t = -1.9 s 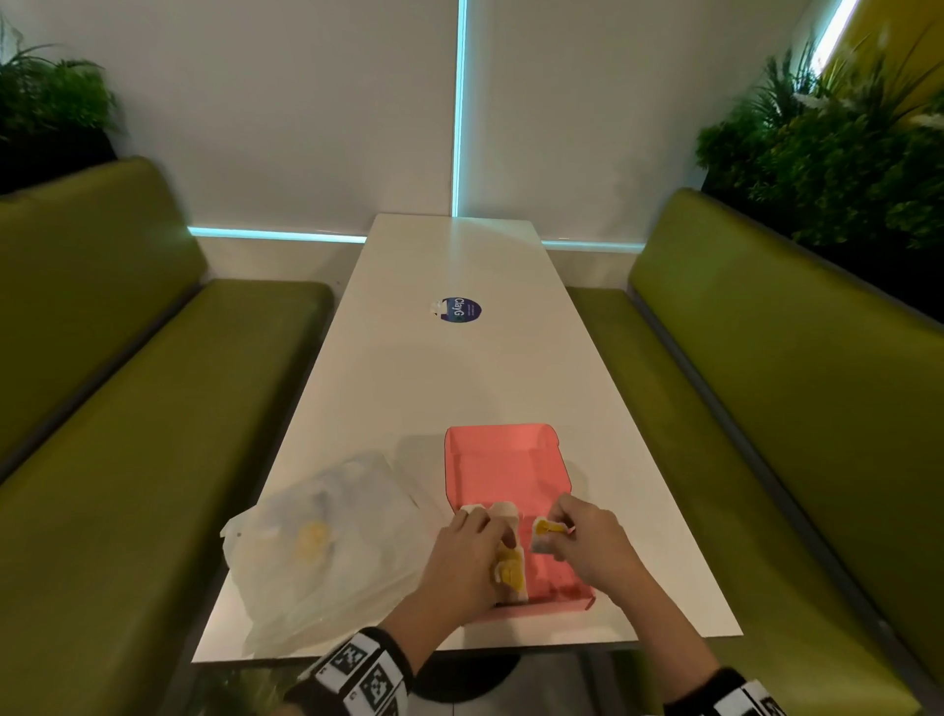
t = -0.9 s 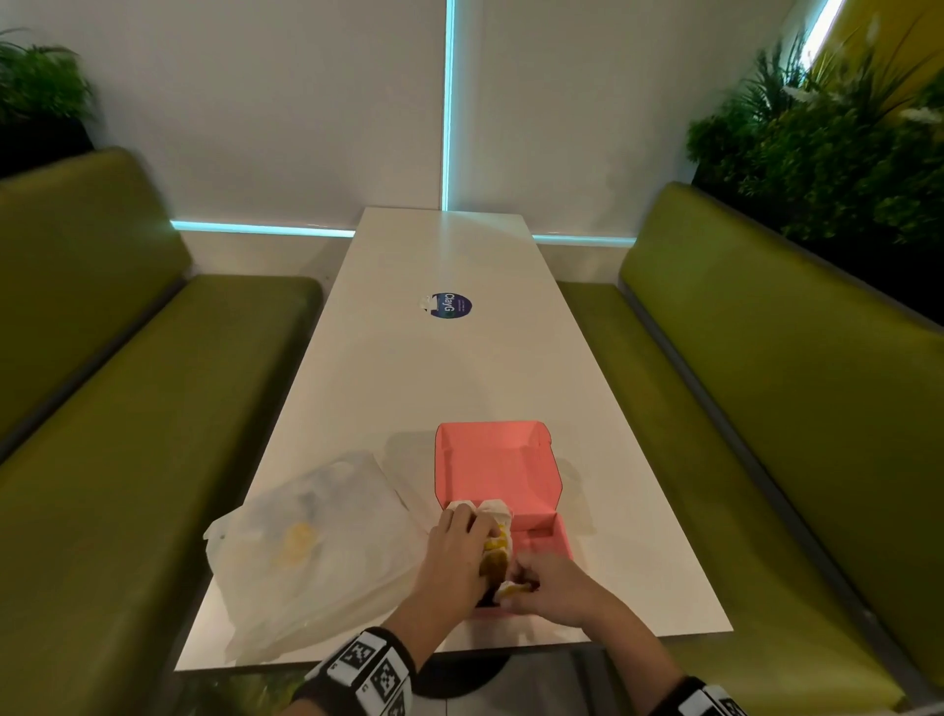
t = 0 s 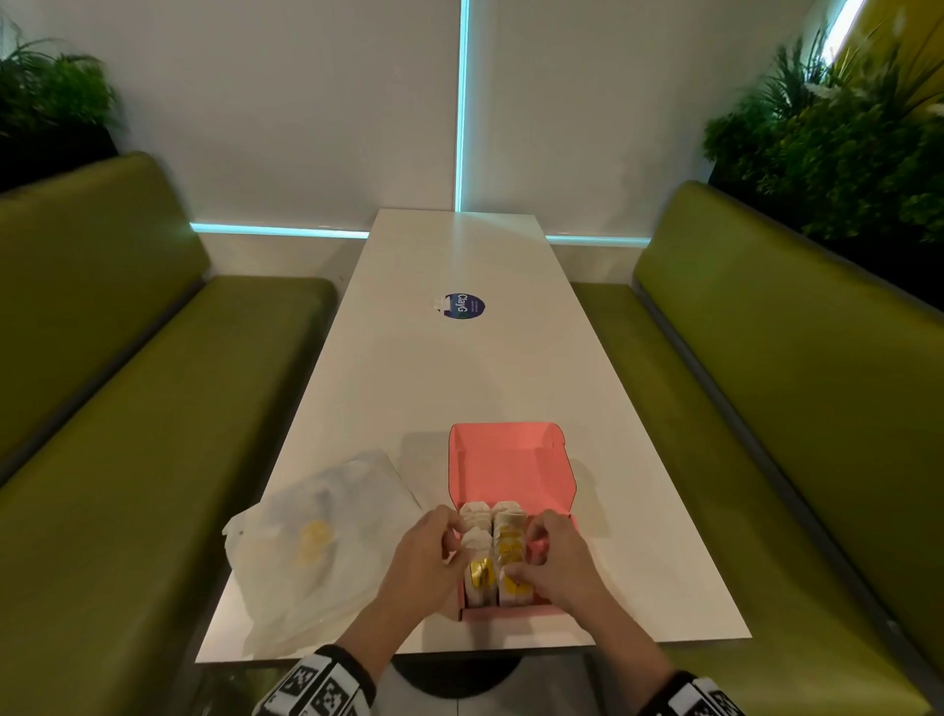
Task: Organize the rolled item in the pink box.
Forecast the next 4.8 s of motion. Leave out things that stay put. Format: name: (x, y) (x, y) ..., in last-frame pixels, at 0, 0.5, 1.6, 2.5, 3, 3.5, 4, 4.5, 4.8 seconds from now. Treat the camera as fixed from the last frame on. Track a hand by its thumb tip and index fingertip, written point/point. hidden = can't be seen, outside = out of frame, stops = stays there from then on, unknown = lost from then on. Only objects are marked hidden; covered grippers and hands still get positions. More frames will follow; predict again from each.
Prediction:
left hand: (469, 548)/(469, 534) (469, 561)/(464, 546) (470, 561)/(463, 533) (354, 646)/(364, 620) (301, 596)/(329, 570) (301, 604)/(319, 503) (307, 615)/(335, 518) (309, 630)/(332, 521) (348, 644)/(359, 553)
right hand: (506, 570)/(526, 543) (508, 593)/(518, 570) (503, 600)/(523, 572) (527, 558)/(522, 566) (504, 521)/(493, 519) (380, 551)/(371, 553) (336, 572)/(333, 543) (318, 571)/(344, 573) (408, 553)/(400, 551)

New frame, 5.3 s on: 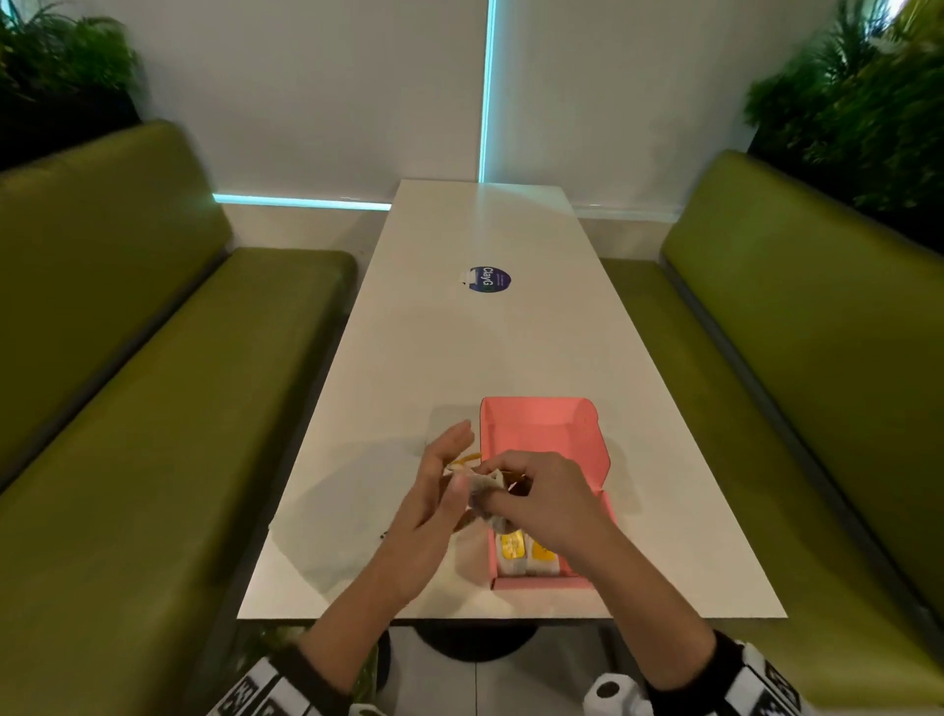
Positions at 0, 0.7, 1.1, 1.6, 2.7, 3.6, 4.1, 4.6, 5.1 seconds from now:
rolled tea bag with yellow tag: (481, 489) (502, 495) (522, 488) (539, 512) (534, 480) (531, 468) (532, 463) (524, 447) (542, 482)
rolled tea bag with yellow tag: hidden hidden (483, 464) (474, 466) (489, 479) (490, 489) (491, 482) (481, 467) (499, 484)
left hand: (473, 466)/(480, 429) (476, 439)/(524, 443) (504, 458)/(512, 462) (489, 465)/(501, 460) (532, 474)/(532, 477) (535, 474)/(528, 461) (536, 466)/(525, 456) (516, 447)/(516, 446) (541, 479)/(542, 465)
right hand: (471, 491)/(466, 476) (505, 489)/(508, 473) (523, 483)/(536, 468) (539, 509)/(553, 502) (548, 475)/(544, 462) (530, 470)/(528, 461) (530, 473)/(531, 466) (526, 472)/(529, 467) (547, 477)/(547, 462)

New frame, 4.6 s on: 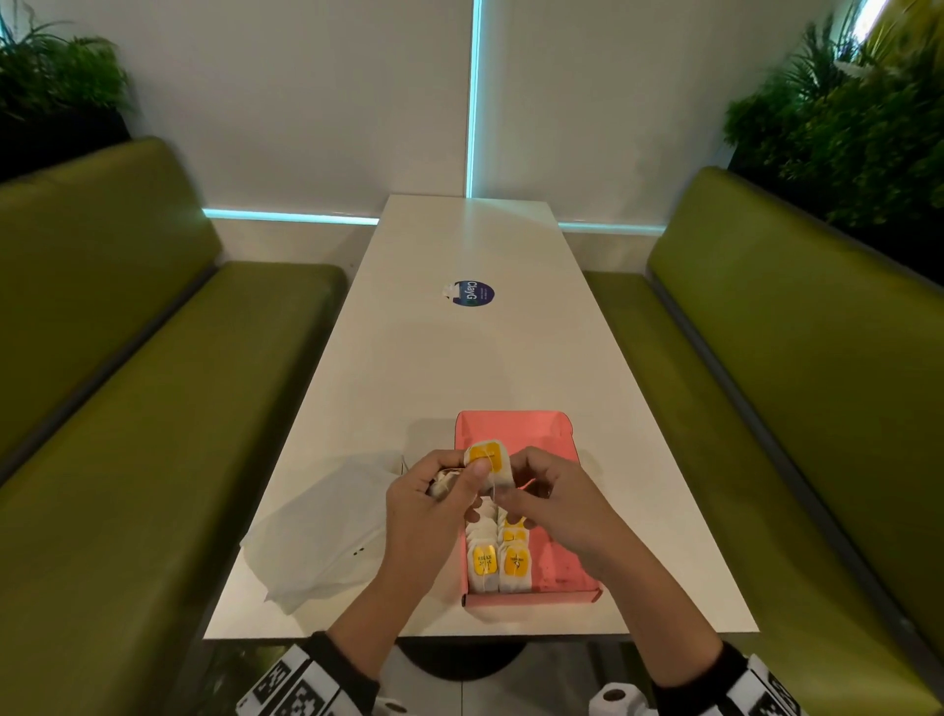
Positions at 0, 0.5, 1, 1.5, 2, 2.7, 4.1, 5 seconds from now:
rolled tea bag with yellow tag: (488, 462) (506, 497) (524, 506) (516, 498) (488, 466) (485, 458) (519, 465) (558, 492)
rolled tea bag with yellow tag: (444, 483) (463, 500) (470, 505) (479, 519) (463, 492) (459, 484) (475, 503) (463, 523)
left hand: (479, 463)/(480, 461) (505, 495)/(505, 480) (509, 509)/(501, 475) (526, 517)/(519, 513) (499, 475)/(500, 482) (497, 468)/(501, 471) (516, 492)/(517, 483) (484, 520)/(478, 503)
right hand: (490, 488)/(494, 482) (511, 492)/(509, 478) (529, 488)/(531, 489) (519, 502)/(518, 476) (505, 510)/(511, 499) (519, 483)/(516, 480) (528, 456)/(531, 455) (545, 495)/(561, 496)

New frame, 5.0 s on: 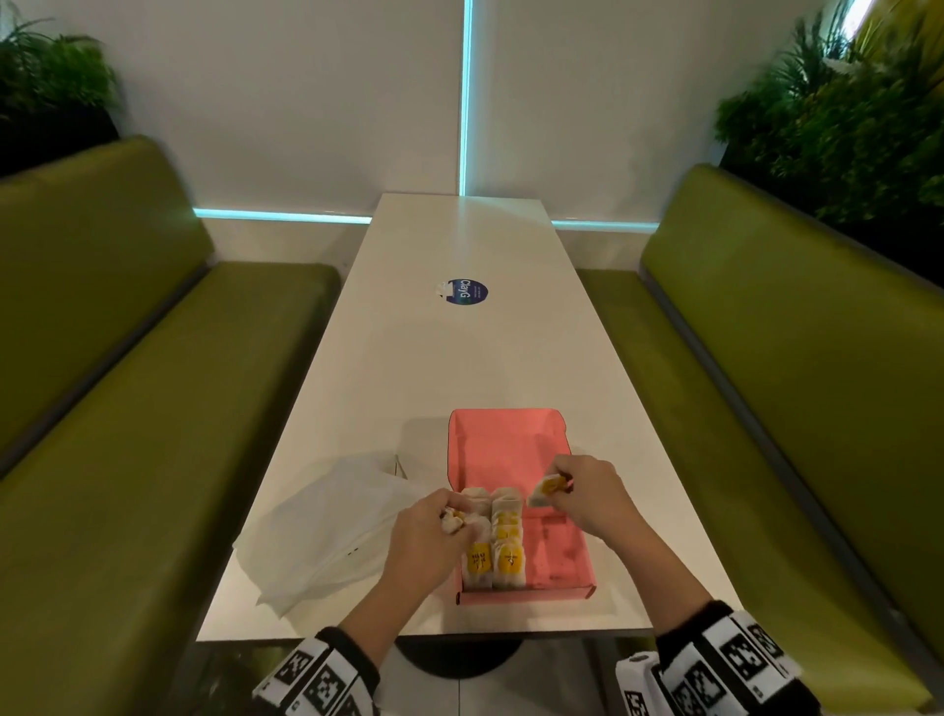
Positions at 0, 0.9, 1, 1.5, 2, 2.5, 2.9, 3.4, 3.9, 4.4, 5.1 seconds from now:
rolled tea bag with yellow tag: (550, 489) (539, 500) (538, 501) (532, 508) stops
rolled tea bag with yellow tag: (456, 521) hidden hidden hidden hidden hidden hidden hidden (472, 521) (489, 497) (490, 495)
left hand: (477, 517)/(471, 501) (487, 535)/(470, 490) (486, 537)/(468, 497) (485, 539)/(466, 491) (485, 547)/(468, 492) (481, 548)/(464, 502) (481, 551)/(465, 503) (482, 552)/(466, 497) (505, 544)/(468, 458) (495, 508)/(486, 486) (485, 496)/(486, 474)
right hand: (537, 492)/(553, 492) (532, 500)/(537, 488) (529, 497)/(528, 494) (514, 540)/(511, 537) (504, 518)/(501, 507) (507, 531)/(512, 510) (519, 547)/(518, 536) (526, 534)/(527, 547) (488, 515)/(483, 499) (509, 483)/(509, 488) (500, 489)/(501, 488)

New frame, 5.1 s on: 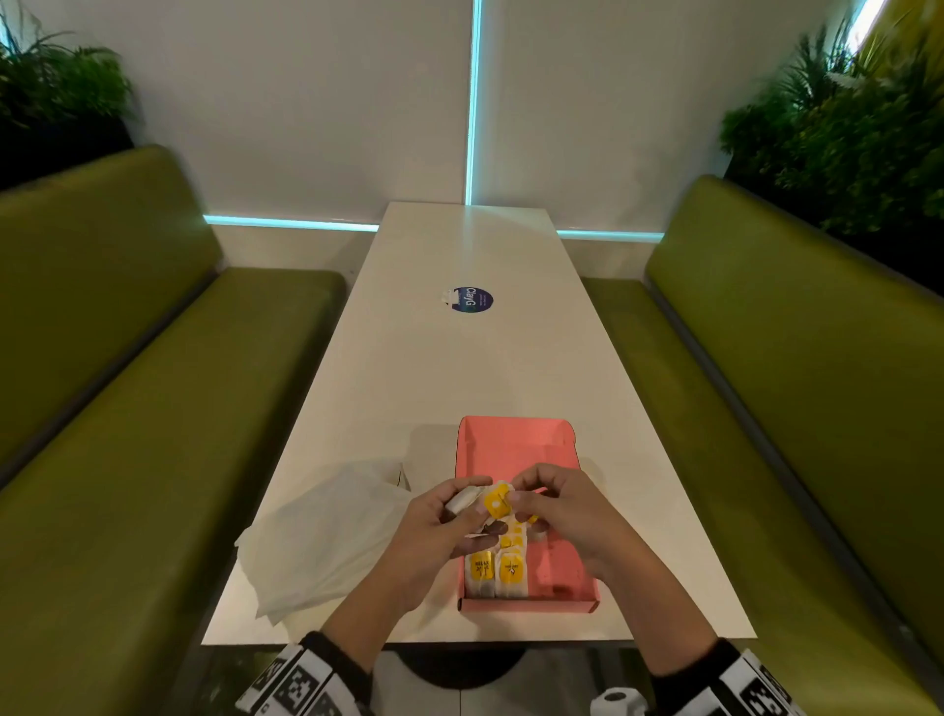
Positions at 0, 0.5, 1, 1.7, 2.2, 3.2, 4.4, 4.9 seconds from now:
rolled tea bag with yellow tag: (496, 502) (494, 503) (512, 510) (518, 490) (504, 501) (492, 488) (500, 486) (506, 497)
left hand: (491, 503)/(492, 481) (468, 480)/(491, 495) (473, 482)/(493, 484) (450, 481)/(477, 469) (504, 497)/(513, 507) (485, 481)/(488, 476) (493, 491)/(493, 478) (500, 493)/(502, 492)
right hand: (506, 497)/(507, 496) (510, 493)/(507, 491) (518, 490)/(513, 491) (515, 503)/(516, 504) (504, 487)/(511, 468) (507, 491)/(505, 516) (497, 507)/(489, 479) (490, 525)/(490, 497)

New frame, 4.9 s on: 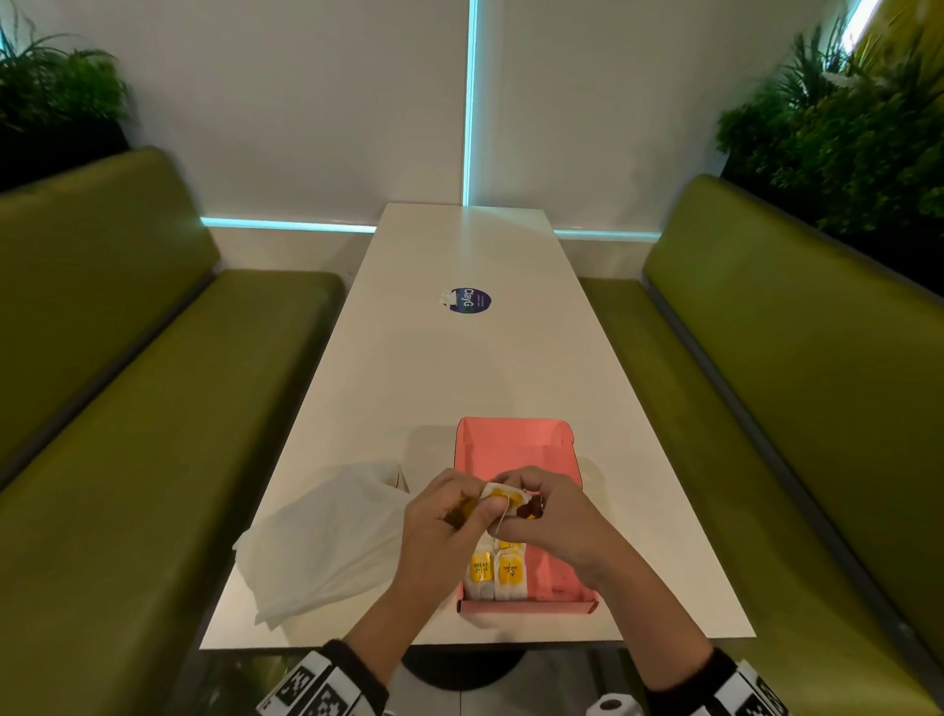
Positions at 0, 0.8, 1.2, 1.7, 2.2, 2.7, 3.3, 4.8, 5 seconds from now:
rolled tea bag with yellow tag: (504, 499) (509, 515) (522, 519) (515, 507) (548, 531) (539, 526) stops
rolled tea bag with yellow tag: (466, 508) (475, 512) hidden hidden hidden hidden hidden hidden (470, 542)
left hand: (498, 495)/(500, 494) (505, 500)/(510, 507) (499, 501)/(500, 484) (511, 518)/(511, 528) (487, 554)/(467, 499) (481, 559)/(461, 500) (486, 559)/(463, 510) (486, 557)/(462, 496) (478, 560)/(475, 471)
right hand: (488, 527)/(488, 499) (507, 496)/(513, 490) (529, 497)/(528, 497) (514, 527)/(518, 503) (549, 530)/(560, 535) (536, 526)/(552, 504) (553, 524)/(560, 495) (550, 533)/(545, 537) (519, 523)/(520, 525)

